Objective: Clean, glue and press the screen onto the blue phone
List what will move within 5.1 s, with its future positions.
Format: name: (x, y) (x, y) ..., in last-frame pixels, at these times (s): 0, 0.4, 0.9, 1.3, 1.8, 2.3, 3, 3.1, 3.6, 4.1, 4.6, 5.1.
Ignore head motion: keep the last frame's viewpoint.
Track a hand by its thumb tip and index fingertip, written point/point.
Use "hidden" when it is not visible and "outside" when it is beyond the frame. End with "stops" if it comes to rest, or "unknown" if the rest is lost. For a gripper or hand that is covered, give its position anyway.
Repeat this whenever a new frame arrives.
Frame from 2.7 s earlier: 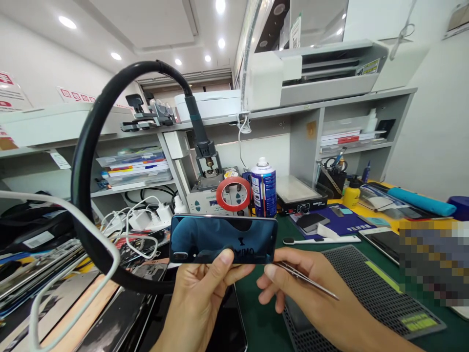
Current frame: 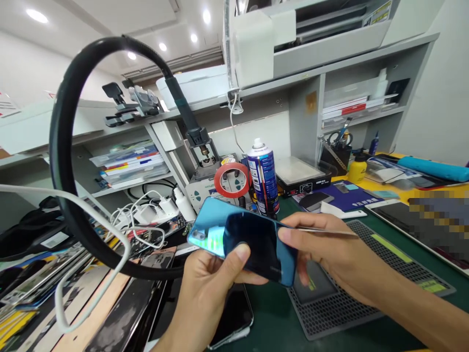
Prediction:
blue phone: (243, 240) (245, 239) (244, 239) (243, 239) (244, 238) (242, 239) (242, 239) (242, 239) (241, 230) (240, 224) stops
metal tweezers: (319, 230) (316, 228) (316, 229) (308, 223) (316, 229) (310, 231) (305, 234) (305, 234) (307, 234) (310, 246) (309, 245) (309, 242)
left hand: (251, 245)/(259, 252) (249, 255)/(258, 248) (246, 253)/(255, 265) (246, 250)/(260, 265) (246, 250)/(262, 265) (242, 249)/(253, 251) (240, 244)/(244, 252) (240, 245)/(243, 254) (240, 233)/(247, 235) (259, 255)/(260, 257) stops
right hand: (279, 232)/(278, 245) (279, 225)/(275, 241) (278, 232)/(277, 242) (276, 232)/(276, 242) (275, 232)/(275, 234) (273, 237)/(272, 243) (270, 239)/(271, 249) (270, 238)/(268, 247) (270, 236)/(268, 242) (269, 248)/(269, 243) (266, 249)/(269, 250) (265, 248)/(268, 250)

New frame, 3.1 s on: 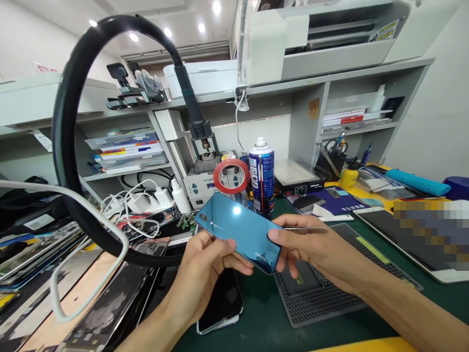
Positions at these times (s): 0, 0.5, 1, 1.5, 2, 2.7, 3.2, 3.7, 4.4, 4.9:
blue phone: (240, 231) (240, 223) (239, 217) (240, 219) (241, 219) (241, 222) (237, 220) stops
metal tweezers: (300, 230) (303, 230) (304, 241) (303, 240) (304, 237) (299, 239) (298, 241) (300, 239) (308, 245) (308, 243)
left hand: (237, 237)/(240, 245) (239, 225)/(245, 228) (256, 246)/(256, 250) (255, 246)/(253, 246) (258, 247)/(255, 249) (255, 251)/(262, 244) (255, 248)/(256, 248) (256, 247)/(258, 250) (256, 247)/(262, 251) (255, 245)/(263, 248)
right hand: (268, 232)/(264, 240) (269, 229)/(264, 236) (266, 240)/(266, 237) (264, 242)/(265, 242) (262, 240)/(264, 243) (269, 237)/(272, 252) (262, 244)/(268, 260) (263, 246)/(273, 258) (272, 242)/(267, 257) (268, 243)/(267, 252)

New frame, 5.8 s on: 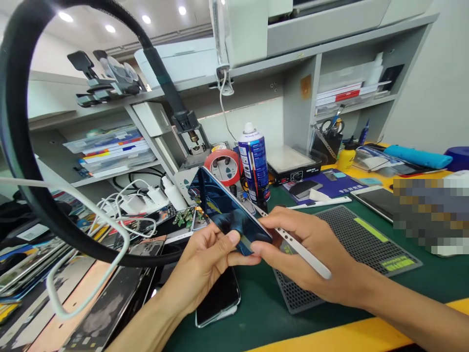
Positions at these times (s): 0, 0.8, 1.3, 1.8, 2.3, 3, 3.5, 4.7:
blue phone: (230, 212) (226, 224) (231, 222) (215, 218) (221, 228) (225, 237) (227, 240) (227, 225)
metal tweezers: (295, 244) (289, 259) (288, 257) (307, 220) (300, 233) (293, 236) (294, 232) (297, 222)
left hand: (239, 233)/(245, 234) (240, 242)/(246, 227) (237, 227)/(250, 228) (213, 215)/(226, 206) (203, 208)/(235, 208) (206, 207)/(240, 209) (208, 210)/(245, 214) (215, 210)/(235, 213)
right hand: (260, 246)/(257, 243) (257, 265)/(249, 243) (256, 271)/(247, 245) (269, 227)/(260, 215) (269, 239)/(266, 243) (267, 244)/(265, 246) (265, 240)/(264, 242) (269, 223)/(267, 224)

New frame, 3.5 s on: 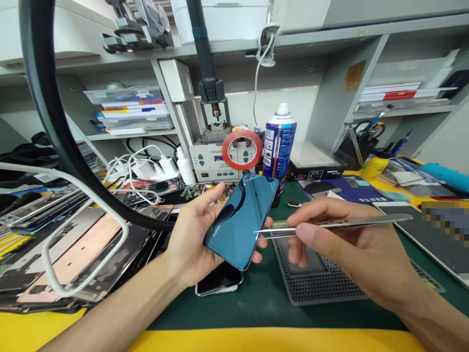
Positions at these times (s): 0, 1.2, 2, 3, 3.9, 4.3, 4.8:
blue phone: (243, 220) (245, 205) (248, 206) stops
metal tweezers: (331, 226) (336, 216) (332, 228) (363, 231) (362, 232) (364, 232) (363, 244)
left hand: (227, 185)/(265, 199) (235, 187)/(254, 195) (240, 190)/(254, 191) (268, 221)/(242, 182) (266, 227)/(242, 184) (269, 225)/(240, 185) (265, 223)/(239, 183)
right hand: (294, 228)/(289, 230) (302, 211)/(294, 212) (292, 233)/(284, 227) (312, 230)/(305, 221) (308, 231)/(303, 221) (305, 231)/(300, 220) (318, 232)/(312, 232)

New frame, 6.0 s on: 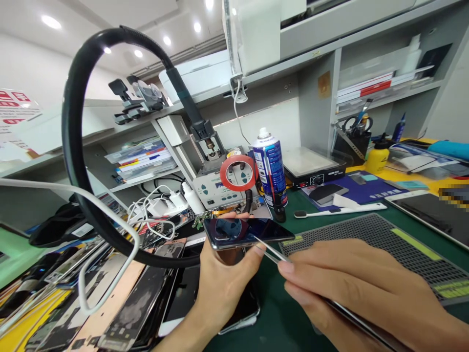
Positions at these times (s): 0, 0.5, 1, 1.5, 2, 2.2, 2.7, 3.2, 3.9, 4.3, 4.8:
blue phone: (247, 233) (249, 236) (249, 237) (249, 237) (246, 231) (238, 232) (248, 243) (255, 244) (260, 248) (261, 251) (246, 241)
metal tweezers: (319, 296) (320, 297) (320, 298) (319, 296) (340, 240) (346, 223) (297, 240) (295, 247) (294, 250) (294, 251) (296, 238)
left hand: (260, 241)/(236, 210) (264, 244)/(236, 217) (269, 245)/(244, 219) (268, 253)/(241, 215) (246, 233)/(234, 212) (233, 226)/(237, 211) (245, 238)/(250, 216) (258, 250)/(260, 219) (267, 252)/(267, 222) (266, 249)/(266, 224) (245, 236)/(252, 219)

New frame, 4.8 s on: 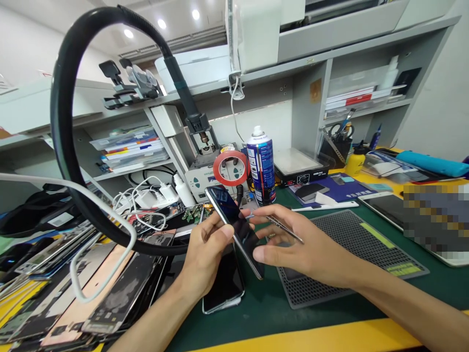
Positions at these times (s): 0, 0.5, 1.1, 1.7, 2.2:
blue phone: (236, 229) (245, 241) (263, 265) (219, 230) (209, 228)
metal tweezers: (280, 226) (280, 221) (282, 218) (301, 203) (325, 169)
left hand: (235, 224)/(243, 210) (240, 235)/(249, 214) (269, 265)/(280, 229) (221, 212)/(243, 213) (208, 209)/(227, 215)
right hand: (255, 253)/(248, 216) (257, 252)/(252, 212) (259, 243)/(256, 206) (276, 198)/(274, 200) (320, 168)/(313, 177)

